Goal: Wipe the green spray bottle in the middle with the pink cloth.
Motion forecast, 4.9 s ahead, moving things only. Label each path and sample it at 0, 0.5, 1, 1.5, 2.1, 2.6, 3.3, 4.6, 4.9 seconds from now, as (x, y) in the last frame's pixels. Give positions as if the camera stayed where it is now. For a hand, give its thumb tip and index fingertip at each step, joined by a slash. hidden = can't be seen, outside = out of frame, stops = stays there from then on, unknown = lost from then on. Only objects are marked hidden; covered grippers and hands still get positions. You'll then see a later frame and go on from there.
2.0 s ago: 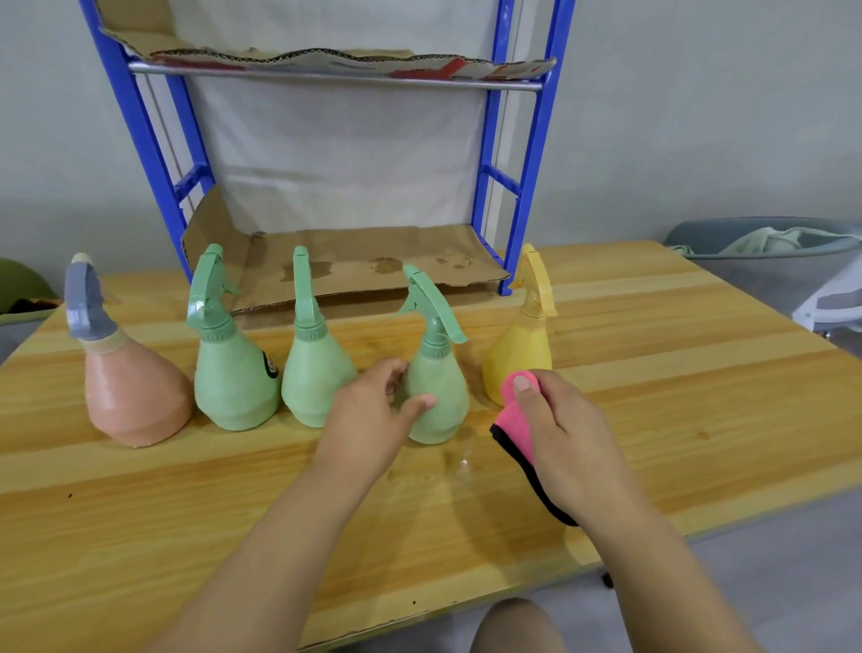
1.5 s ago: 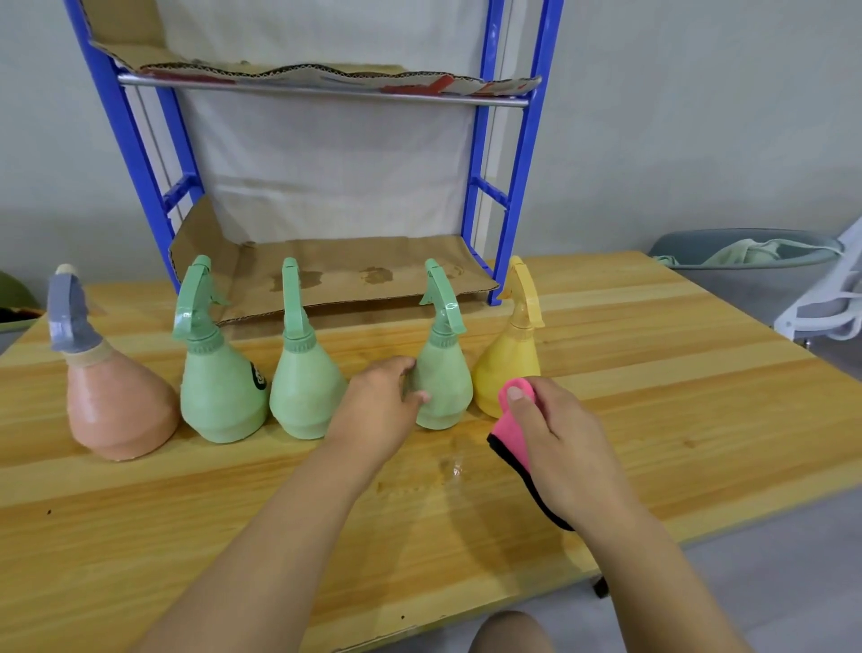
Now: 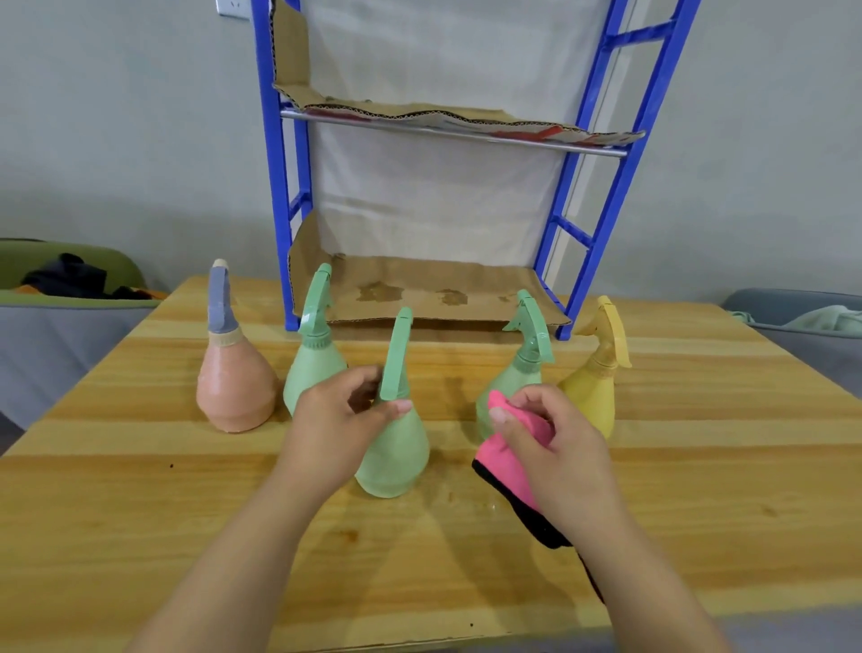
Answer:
pink cloth with black trim: (509, 458) (464, 429) (423, 443) (425, 440) (444, 461) (406, 444) (391, 494) (444, 466) (458, 489)
green spray bottle: (395, 431) (386, 481) (378, 481) (378, 481) (374, 474) (361, 472) (351, 472) (374, 467) (374, 466)
left hand: (409, 397)/(405, 375) (392, 453)/(396, 423) (397, 447)/(397, 417) (389, 441)/(400, 414) (387, 434)/(393, 389) (364, 409)/(374, 383) (376, 416)/(381, 387) (388, 399)/(394, 373) (381, 397)/(389, 375)
right hand: (490, 405)/(501, 413) (447, 391)/(451, 360) (403, 404)/(379, 383) (414, 385)/(393, 362) (431, 409)/(438, 375) (383, 420)/(386, 391) (386, 442)/(389, 415) (442, 404)/(428, 384) (449, 428)/(436, 412)

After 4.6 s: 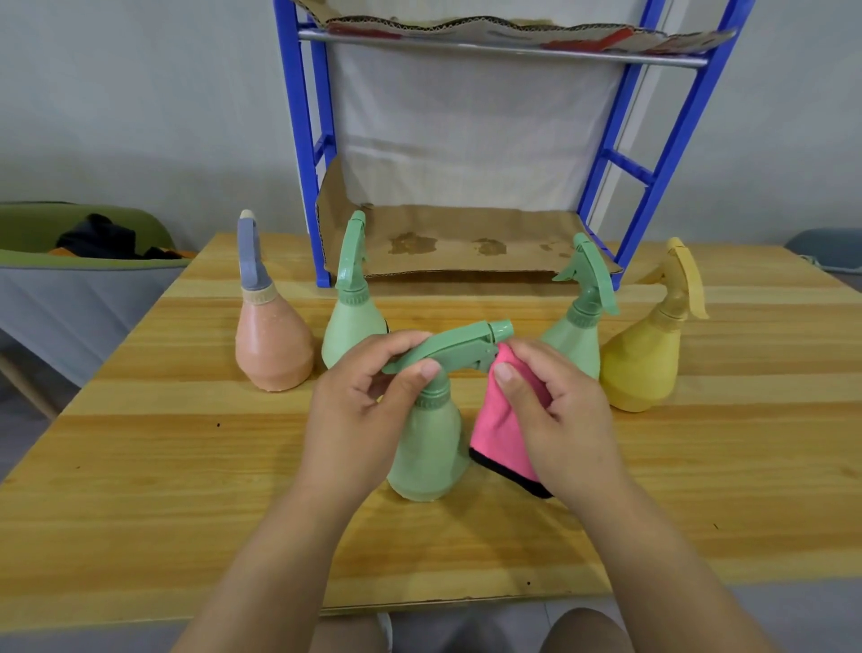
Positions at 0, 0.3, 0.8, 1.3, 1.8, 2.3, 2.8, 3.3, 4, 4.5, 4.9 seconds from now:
pink cloth with black trim: (501, 428) (516, 452) (525, 446) (512, 426) (491, 465) (455, 419) (422, 428) (403, 469) (425, 433) (449, 428) (445, 436)
green spray bottle: (430, 431) (428, 430) (439, 427) (438, 424) (435, 417) (409, 414) (400, 381) (415, 356) (415, 352) (414, 359) (419, 360)
left hand: (442, 359)/(449, 330) (433, 357)/(444, 333) (438, 353)/(453, 312) (442, 352)/(445, 317) (456, 368)/(450, 306) (410, 369)/(409, 321) (405, 372)/(409, 322) (403, 369)/(406, 320) (427, 367)/(436, 335) (426, 368)/(440, 340) (423, 370)/(445, 340)
right hand: (497, 363)/(480, 341) (504, 389)/(489, 371) (515, 387)/(507, 354) (502, 355)/(492, 332) (476, 417)/(464, 373) (450, 356)/(457, 329) (425, 370)/(426, 358) (410, 413)/(409, 396) (431, 365)/(440, 343) (450, 360)/(443, 346) (434, 380)/(428, 363)

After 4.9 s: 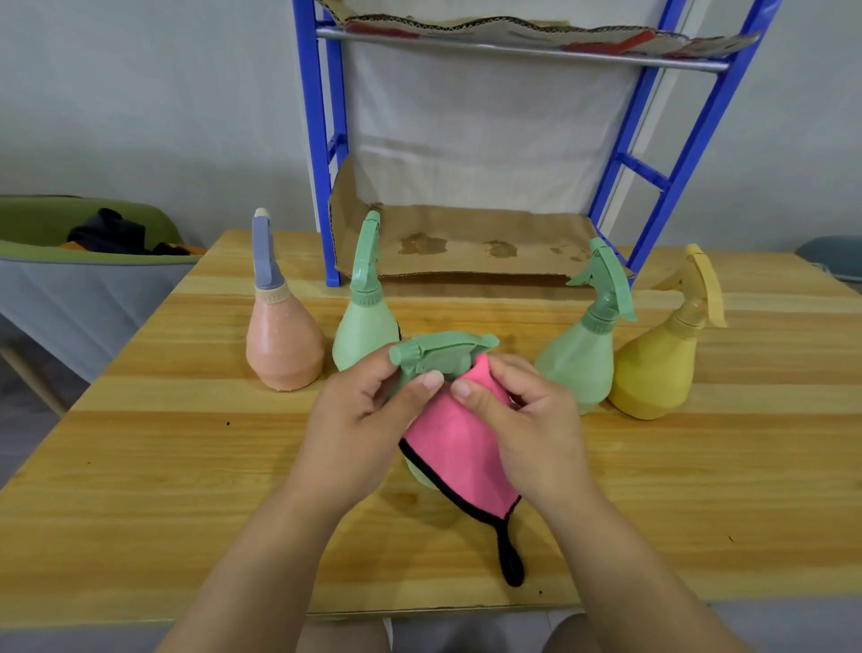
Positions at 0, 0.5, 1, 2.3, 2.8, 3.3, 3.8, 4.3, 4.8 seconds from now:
pink cloth with black trim: (461, 442) (464, 461) (450, 483) (416, 474) (432, 476) (436, 472) (464, 498) (464, 505) (481, 477)
green spray bottle: (436, 364) (441, 380) (432, 394) (431, 364) (420, 380) (415, 408) (420, 430) (433, 430) (449, 414)
left hand: (440, 374)/(464, 344) (448, 364)/(426, 299) (417, 347)/(448, 311) (429, 371)/(439, 337) (444, 402)/(439, 342) (421, 398)/(429, 353) (402, 440)/(400, 386) (440, 481)/(430, 407) (463, 462)/(452, 376)
right hand: (451, 385)/(444, 366) (459, 399)/(465, 381) (436, 421)/(442, 385) (419, 401)/(429, 366) (431, 402)/(422, 410) (435, 401)/(422, 404) (464, 451)/(474, 394) (469, 456)/(465, 415) (492, 425)/(489, 383)

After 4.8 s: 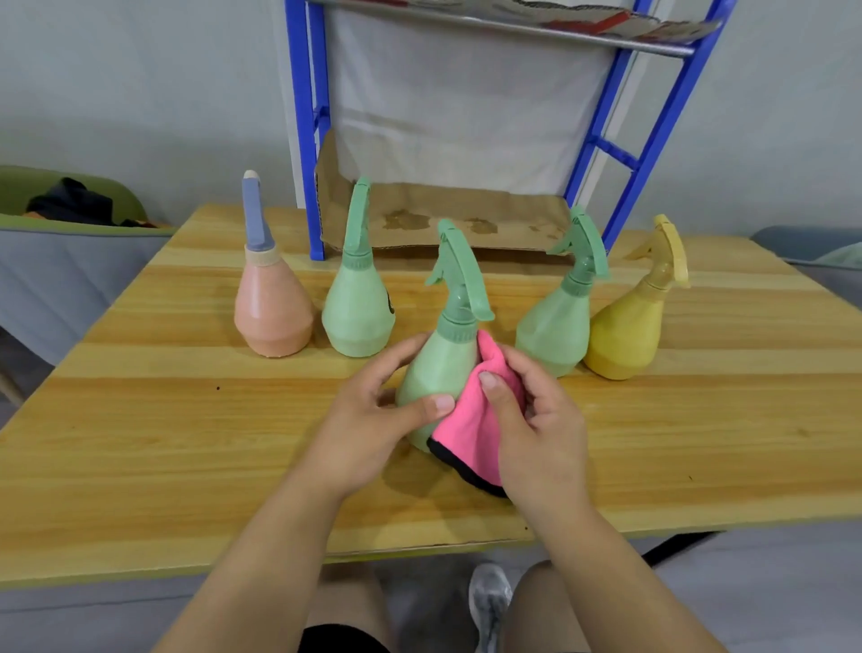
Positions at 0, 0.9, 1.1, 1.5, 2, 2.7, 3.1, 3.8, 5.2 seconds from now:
pink cloth with black trim: (474, 420) (471, 283) (478, 277) (475, 284) (490, 290) (502, 296) (494, 297) (500, 297) (506, 302)
green spray bottle: (443, 364) (445, 264) (451, 260) (451, 267) (464, 279) (471, 281) (468, 282) (473, 284) (476, 290)
left hand: (457, 405)/(444, 331) (456, 286)/(448, 240) (458, 277)/(450, 236) (460, 282)/(449, 240) (483, 305)/(458, 249) (467, 303)/(441, 264) (468, 312)/(452, 261) (467, 309)/(460, 279) (464, 312)/(471, 280)
right hand: (483, 373)/(481, 333) (482, 254)/(477, 208) (489, 238)/(471, 210) (478, 271)/(484, 225) (497, 258)/(483, 224) (501, 258)/(490, 228) (499, 261)/(492, 224) (506, 260)/(493, 229) (510, 263)/(489, 230)

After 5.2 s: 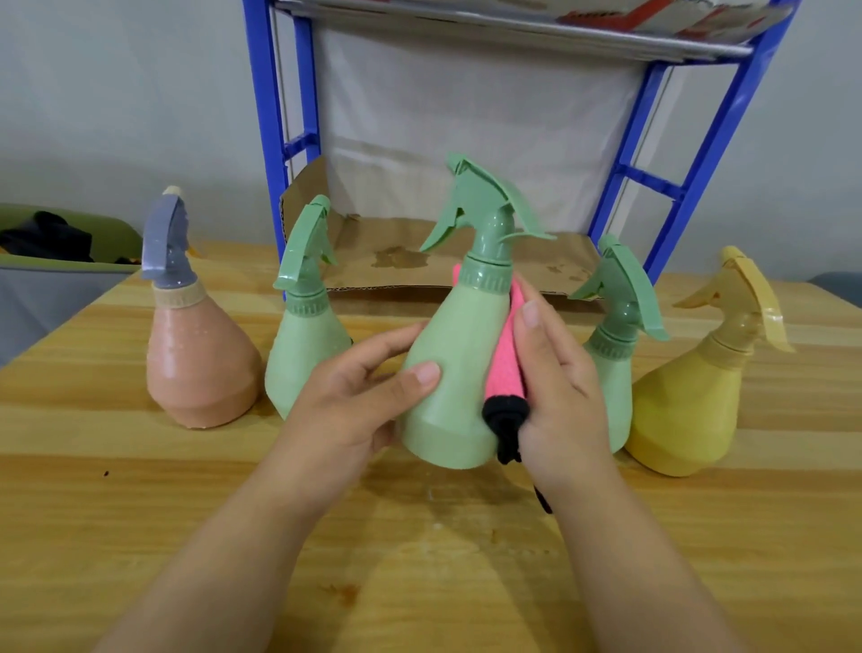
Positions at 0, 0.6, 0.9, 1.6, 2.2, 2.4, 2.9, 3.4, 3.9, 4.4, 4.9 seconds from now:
pink cloth with black trim: (506, 366) (509, 369) (518, 366) (501, 362) (515, 360) (499, 364) (512, 367) (520, 357) (537, 358) (517, 357) (504, 360)
green spray bottle: (461, 347) (458, 359) (454, 343) (433, 298) (448, 293) (454, 291) (464, 301) (472, 294) (472, 288) (468, 290) (471, 295)
left hand: (437, 384)/(456, 331) (475, 434)/(464, 340) (475, 425)/(459, 334) (446, 361)/(417, 294) (440, 371)/(421, 310) (448, 339)/(424, 278) (429, 314)/(433, 296) (446, 344)/(446, 313) (443, 383)/(427, 313) (466, 377)/(454, 297) (461, 347)/(447, 316)
right hand: (511, 308)/(482, 260) (512, 308)/(455, 293) (510, 317)/(454, 308) (510, 316)/(460, 289) (516, 319)/(462, 303) (517, 310)/(477, 281) (525, 312)/(473, 292) (550, 297)/(488, 288) (549, 295)/(475, 279) (557, 315)/(496, 269) (536, 306)/(505, 264)

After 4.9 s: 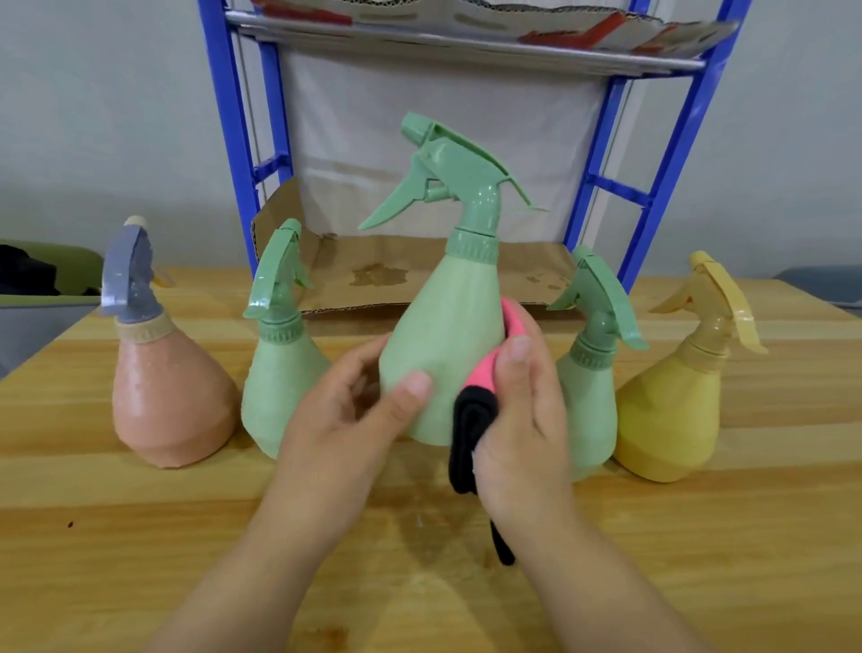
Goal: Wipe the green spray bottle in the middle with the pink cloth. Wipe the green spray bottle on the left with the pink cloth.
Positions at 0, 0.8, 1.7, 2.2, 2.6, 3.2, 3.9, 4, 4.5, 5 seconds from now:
pink cloth with black trim: (485, 380) (501, 379) (508, 379) (545, 453) (544, 449) (540, 447) (413, 405) (391, 390) (362, 391) (392, 414)
green spray bottle: (447, 316) (451, 315) (428, 348) (438, 382) (478, 403) (483, 388) (431, 313) stops
green spray bottle with black sticker: (282, 364) (282, 364) (282, 364) (282, 364) (282, 364) (282, 364) (282, 364) (282, 364) (282, 378) (284, 406)
left hand: (441, 370)/(426, 337) (459, 439)/(417, 321) (452, 443)/(437, 355) (469, 447)/(428, 373) (492, 463)/(447, 382) (479, 432)/(449, 369) (294, 352)/(281, 343) (286, 344)/(263, 323) (295, 334)/(296, 300) (316, 393)/(326, 338)
right hand: (513, 324)/(481, 282) (542, 318)/(480, 279) (509, 319)/(453, 328) (526, 411)/(525, 378) (515, 418)/(519, 392) (511, 416)/(512, 391) (384, 375)/(376, 338) (368, 364)/(357, 320) (354, 334)/(349, 318) (405, 336)/(364, 297)

